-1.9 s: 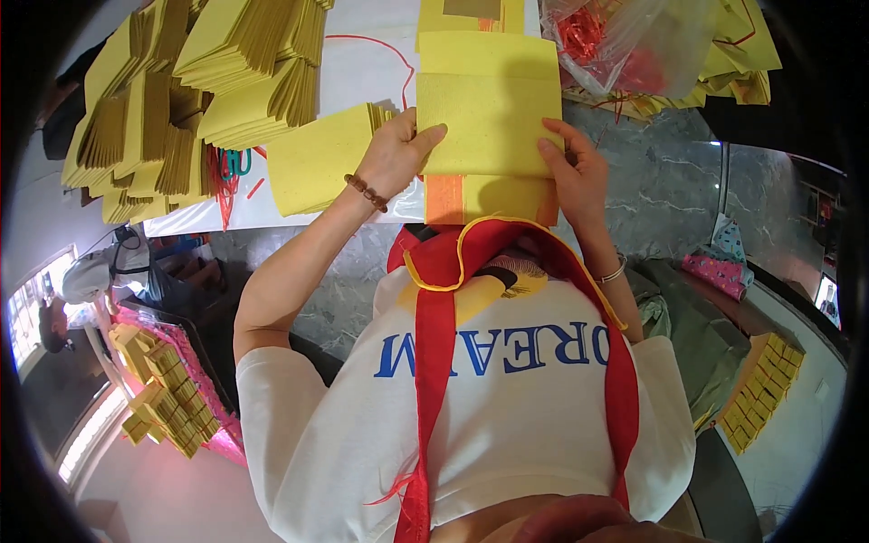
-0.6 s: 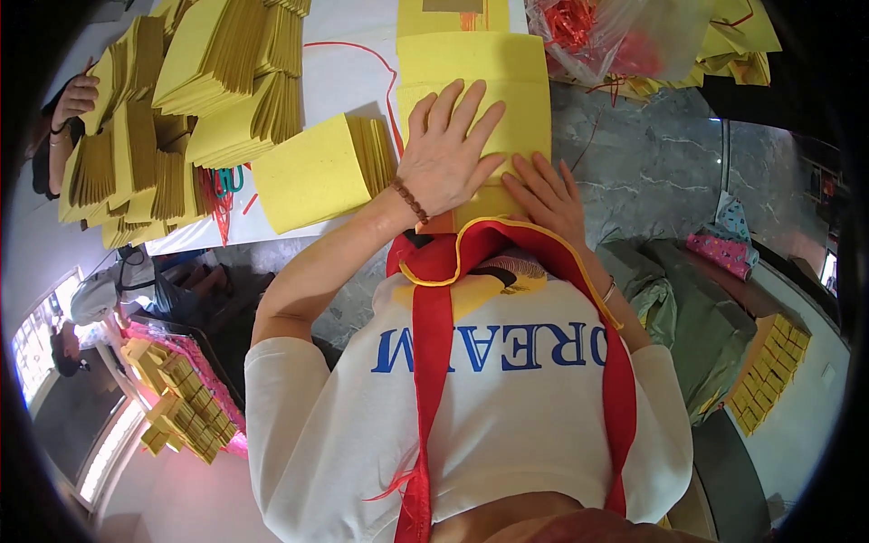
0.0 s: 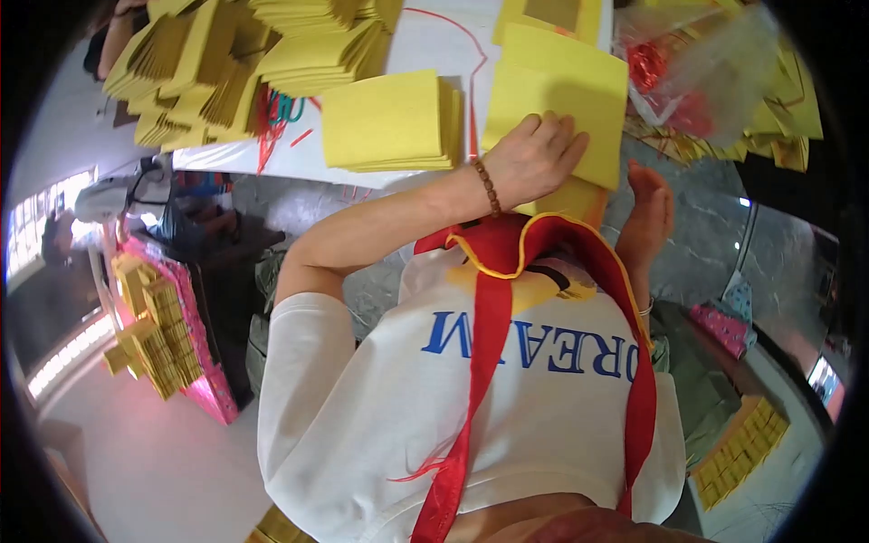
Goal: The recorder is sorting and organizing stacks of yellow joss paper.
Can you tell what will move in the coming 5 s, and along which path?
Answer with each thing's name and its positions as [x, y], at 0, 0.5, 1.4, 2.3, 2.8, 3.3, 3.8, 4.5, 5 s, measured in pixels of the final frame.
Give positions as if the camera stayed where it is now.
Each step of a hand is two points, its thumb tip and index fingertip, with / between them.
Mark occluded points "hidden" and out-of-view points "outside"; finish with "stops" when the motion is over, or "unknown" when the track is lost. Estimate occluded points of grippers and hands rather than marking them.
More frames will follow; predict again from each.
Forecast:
yellow joss paper packet: [554, 128] [387, 119] stops
yellow joss paper packet: hidden [552, 124] [552, 124] [551, 157] [554, 152] [552, 174] [559, 129] stops
left hand: [553, 164]/[583, 134] [385, 149]/[405, 117] [399, 169]/[412, 113] [504, 160]/[502, 160] [486, 145]/[527, 122] [496, 181]/[517, 159] [511, 121]/[501, 89] [567, 157]/[587, 111] [569, 180]/[585, 131]
right hand: [650, 186]/[635, 168] [631, 169]/[622, 155] [595, 183]/[595, 172] [608, 182]/[598, 168] [593, 181]/[597, 166] [588, 214]/[588, 193] [598, 158]/[609, 132] [595, 156]/[605, 131] [598, 173]/[618, 146]

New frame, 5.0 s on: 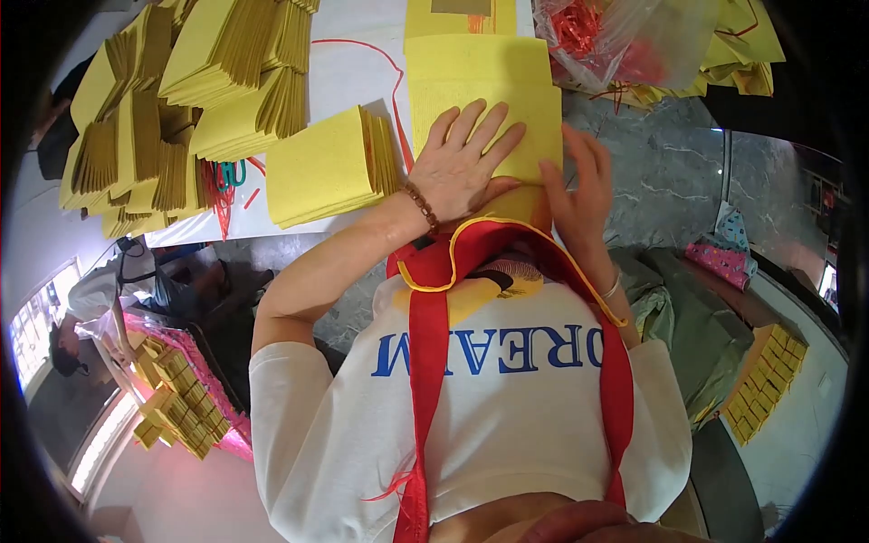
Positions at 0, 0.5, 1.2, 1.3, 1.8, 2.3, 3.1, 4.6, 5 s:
yellow joss paper packet: [486, 133] [488, 129] [391, 132] [317, 142] [320, 164] stops
yellow joss paper packet: hidden hidden [463, 164] [463, 164] [463, 164] [463, 164] [463, 164] [487, 185] [488, 181]
left hand: [513, 181]/[518, 127] [500, 188]/[518, 135] [373, 161]/[380, 114] [311, 177]/[310, 135] [321, 189]/[327, 157] [359, 203]/[339, 159] [394, 227]/[387, 194] [439, 189]/[441, 185] [444, 210]/[446, 186]
right hand: [542, 166]/[559, 131] [507, 213]/[507, 171] [621, 147]/[599, 122] [614, 145]/[598, 122] [583, 148]/[572, 129] [579, 151]/[572, 133] [550, 177]/[549, 159] [568, 157]/[541, 149] [544, 176]/[540, 155]

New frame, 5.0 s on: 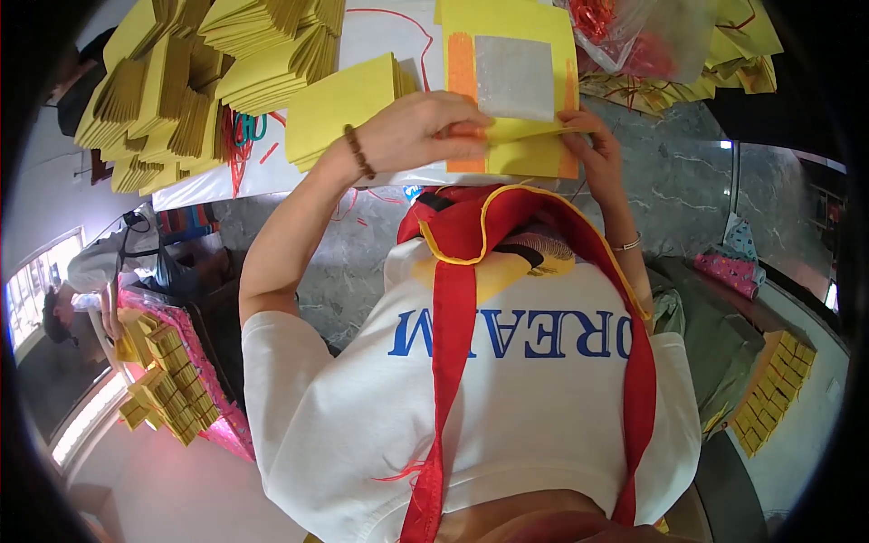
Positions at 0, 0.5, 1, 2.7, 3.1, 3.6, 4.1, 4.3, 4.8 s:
yellow joss paper packet: [516, 115] [523, 114] [532, 75] [527, 73] [522, 78] [520, 77] [519, 80] [508, 81] [331, 105]
left hand: [471, 150]/[472, 132] [428, 135]/[473, 113] [468, 88]/[446, 96] [513, 81]/[508, 42] [536, 118]/[542, 73] [529, 121]/[535, 75] [530, 134]/[549, 94] [524, 117]/[537, 82] [346, 128]/[355, 93]
right hand: [566, 137]/[562, 116] [564, 143]/[564, 119] [564, 122]/[571, 88] [561, 110]/[561, 99] [563, 115]/[564, 105] [529, 170]/[535, 131] [616, 128]/[593, 103] [627, 120]/[614, 92] [421, 137]/[403, 101]

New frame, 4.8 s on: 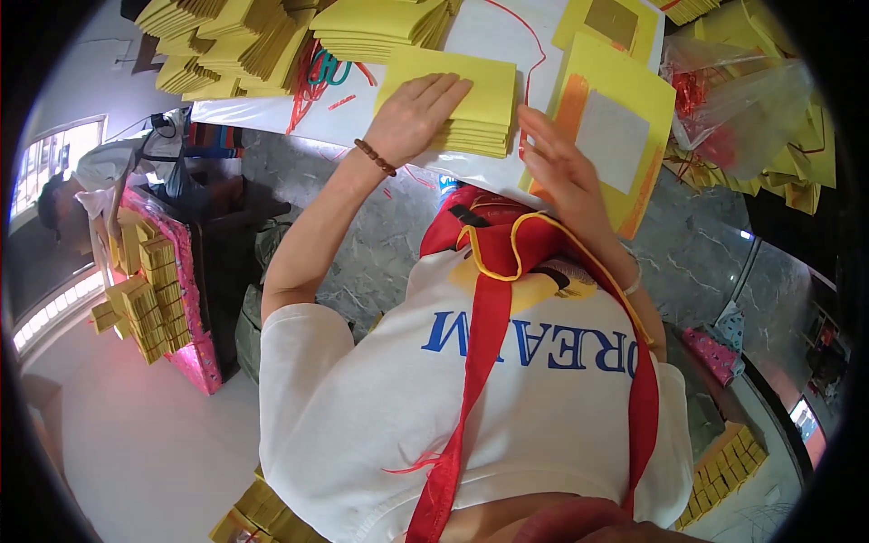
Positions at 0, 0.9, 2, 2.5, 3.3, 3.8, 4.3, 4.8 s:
stack of folded yellow joss paper: [448, 109] [447, 106] [423, 107] [444, 116] [438, 85] [446, 103] [450, 99] [462, 98]
left hand: [441, 112]/[465, 83] [415, 93]/[411, 100] [373, 133]/[346, 45] [404, 152]/[416, 88] [416, 133]/[361, 52] [427, 152]/[410, 58] [434, 135]/[420, 61] [430, 145]/[436, 66]
right hand: [529, 158]/[518, 115] [478, 126]/[486, 126] [444, 161]/[514, 97] [442, 170]/[515, 117] [445, 149]/[470, 117] [518, 104]/[499, 71] [517, 125]/[506, 92] [437, 140]/[495, 94]

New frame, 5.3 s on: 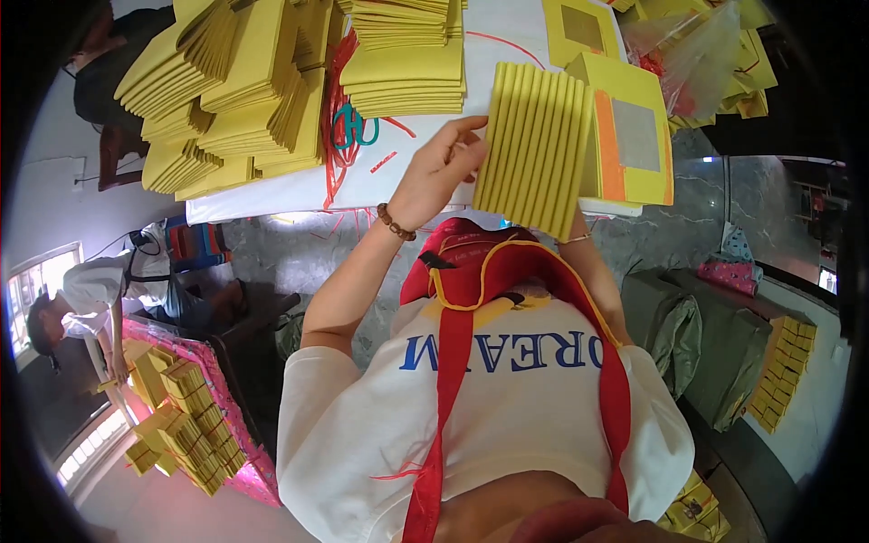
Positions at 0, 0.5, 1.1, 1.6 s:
stack of folded yellow joss paper: [534, 149] [523, 158] stops
left hand: [484, 148]/[482, 123] [482, 152]/[473, 112] [489, 159]/[491, 122] [502, 161]/[490, 118]
right hand: [556, 143]/[523, 130] [544, 157]/[510, 145] [536, 152]/[500, 141] [534, 148]/[496, 138]

